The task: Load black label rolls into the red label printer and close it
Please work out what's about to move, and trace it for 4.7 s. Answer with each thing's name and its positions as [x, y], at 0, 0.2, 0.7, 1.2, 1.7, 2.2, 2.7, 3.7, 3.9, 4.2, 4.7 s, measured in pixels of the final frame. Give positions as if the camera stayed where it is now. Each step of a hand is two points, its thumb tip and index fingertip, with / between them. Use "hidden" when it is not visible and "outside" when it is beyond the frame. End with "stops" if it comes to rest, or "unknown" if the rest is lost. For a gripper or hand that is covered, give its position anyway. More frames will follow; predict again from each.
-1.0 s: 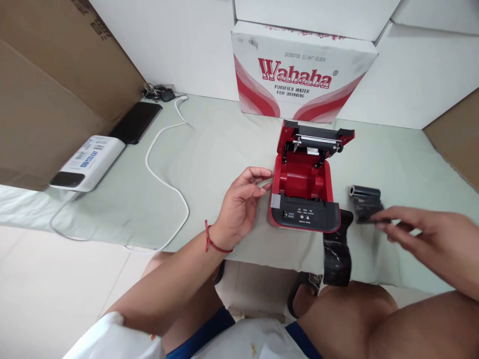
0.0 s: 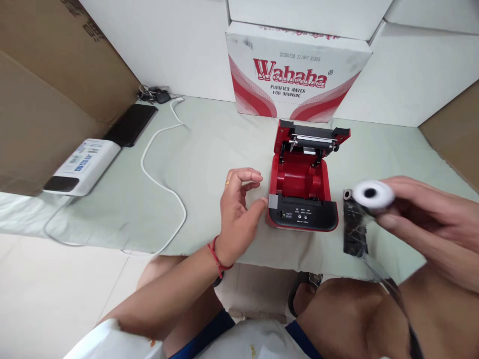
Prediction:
black label roll: [376, 201] [318, 187] [300, 190] [297, 199] [318, 224] [316, 224] [316, 224] [305, 224] [305, 223] [303, 210] [297, 207]
left hand: [266, 198]/[261, 183] [282, 241]/[299, 221] [294, 250]/[322, 246] [292, 243]/[318, 251] [292, 249]/[318, 254] [288, 182]/[277, 146] [288, 187]/[275, 142] [276, 206]/[264, 148] [273, 207]/[267, 151] [274, 205]/[270, 155] [278, 204]/[277, 162]
right hand: [378, 222]/[362, 202] [327, 189]/[316, 175] [307, 183]/[299, 176] [360, 146]/[369, 106] [332, 197]/[321, 199] [333, 196]/[321, 198] [332, 199]/[319, 199] [340, 251]/[305, 246] [341, 249]/[307, 248] [331, 248]/[298, 228] [335, 225]/[314, 219]

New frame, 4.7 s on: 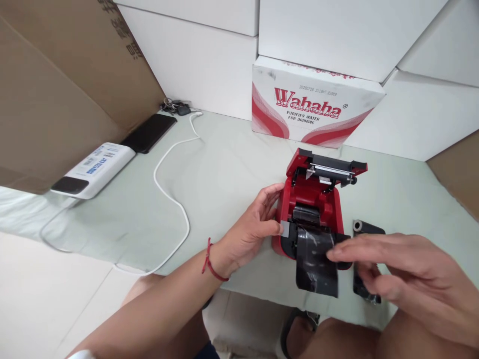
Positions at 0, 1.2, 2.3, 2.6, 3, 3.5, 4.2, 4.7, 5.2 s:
red and black label printer: [314, 206] [316, 211] [320, 205] [320, 205] [320, 205] [320, 205] [316, 214] [317, 219] [317, 219]
black label roll: [367, 244] [367, 244] [322, 219] [314, 215] [311, 208] [312, 224] [325, 253] [322, 231] [322, 231]
black label roll: [313, 241] [382, 268] [341, 301] stops
left hand: [291, 234]/[291, 188] [285, 230]/[289, 190] [278, 228]/[276, 203] [314, 310]/[325, 277] [308, 265]/[322, 264] [313, 276]/[327, 271] [323, 291]/[340, 294] [298, 208]/[293, 170] [300, 214]/[292, 168]
right hand: [356, 269]/[331, 258] [388, 260]/[376, 247] unknown

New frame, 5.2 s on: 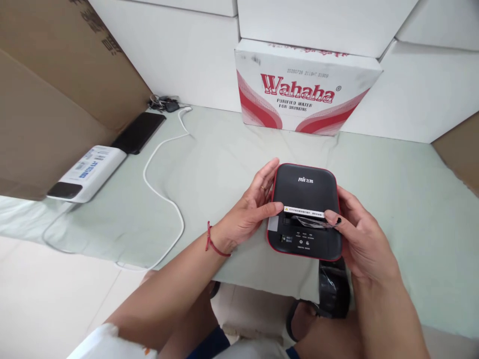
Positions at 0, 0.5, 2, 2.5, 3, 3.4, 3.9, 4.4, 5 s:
red and black label printer: [305, 210] [303, 209] [303, 199] [305, 200] [305, 200] [305, 198] [305, 197] [305, 201] [303, 208]
black label roll: [310, 220] [310, 220] [375, 238] [358, 306] stops
black label roll: [334, 287] [334, 287] [334, 287] [336, 277] [369, 274] [304, 208] [303, 224] [305, 222] [318, 234]
left hand: [288, 207]/[282, 159] [280, 222]/[275, 156] [281, 221]/[281, 178] [281, 220]/[282, 178] [280, 221]/[282, 180] [280, 221]/[282, 181] [281, 232]/[301, 200] [302, 263]/[321, 277] [285, 201]/[277, 160]
right hand: [323, 206]/[325, 182] [317, 273]/[308, 222] [392, 222]/[377, 203] [345, 237]/[334, 225] [372, 245]/[340, 229] [309, 194]/[299, 186] [332, 172]/[319, 174] [358, 168]/[346, 153] [344, 232]/[329, 213]

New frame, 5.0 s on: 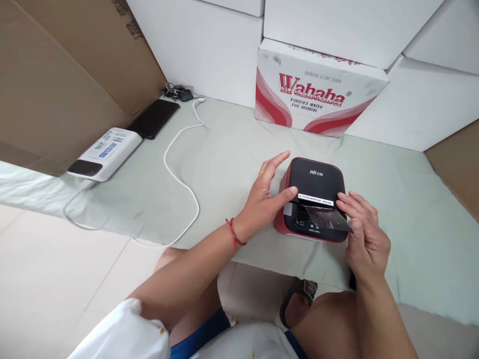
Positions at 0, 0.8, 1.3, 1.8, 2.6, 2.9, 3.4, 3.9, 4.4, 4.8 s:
red and black label printer: [313, 197] [314, 198] [314, 198] [313, 189] [315, 190] stops
black label roll: [364, 266] [364, 266] [364, 266] [364, 266] [364, 266] [364, 256] [364, 248] [337, 220] [310, 194] [306, 200]
black label roll: [326, 218] [326, 218] [324, 222] [316, 213] [366, 213] [359, 259] [330, 271] stops
left hand: [300, 189]/[292, 154] [300, 202]/[293, 154] [295, 211]/[286, 150] [299, 210]/[296, 160] [296, 210]/[298, 169] [296, 209]/[298, 169] [295, 210]/[298, 172] [293, 209]/[295, 171] [289, 234]/[307, 200] [311, 240]/[320, 237]
right hand: [347, 220]/[335, 203] [336, 231]/[339, 202] [335, 229]/[327, 221] unknown

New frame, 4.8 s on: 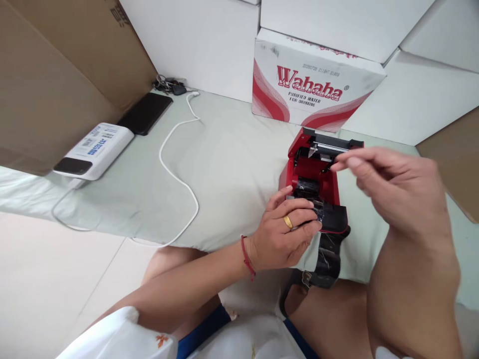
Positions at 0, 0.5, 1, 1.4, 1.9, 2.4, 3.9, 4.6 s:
red and black label printer: [316, 182] [312, 190] [312, 186] [312, 193] [312, 194] [313, 192] [315, 184] [315, 184]
black label roll: [307, 194] [309, 199] [324, 195] [324, 195] [324, 195] [320, 213] [381, 204] [360, 217]
left hand: [312, 233]/[321, 230] [324, 242]/[338, 250] [327, 252]/[338, 244] [302, 183]/[296, 148] [297, 188]/[293, 152] [292, 203]/[283, 149] [266, 203]/[266, 197] [268, 205]/[267, 197]
right hand: [344, 160]/[331, 160] [361, 156]/[345, 152] [346, 204]/[328, 196] [346, 209]/[327, 196] [338, 208]/[328, 197] [328, 214]/[323, 209] [422, 215]/[425, 213] [334, 226]/[326, 222]

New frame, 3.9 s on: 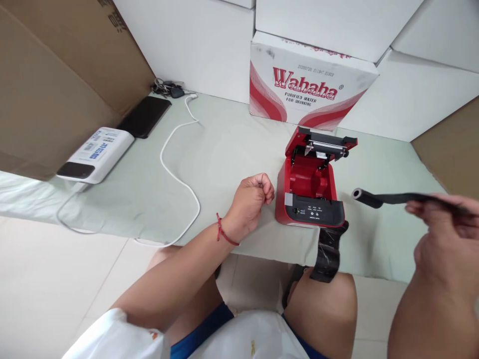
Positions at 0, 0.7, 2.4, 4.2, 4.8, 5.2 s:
black label roll: [378, 199] [349, 233] stops
black label roll: [329, 249] [330, 248] [316, 204] [325, 213] [322, 184] [377, 177]
left hand: [267, 201]/[266, 195] [268, 202]/[267, 194] [309, 234]/[326, 232] [297, 203]/[286, 146] [298, 201]/[296, 160] [293, 199]/[296, 163]
right hand: [417, 208]/[421, 206] [334, 222]/[326, 218] [366, 153]/[346, 145] [334, 214]/[324, 210] [380, 160]/[382, 148] [388, 191]/[365, 172]

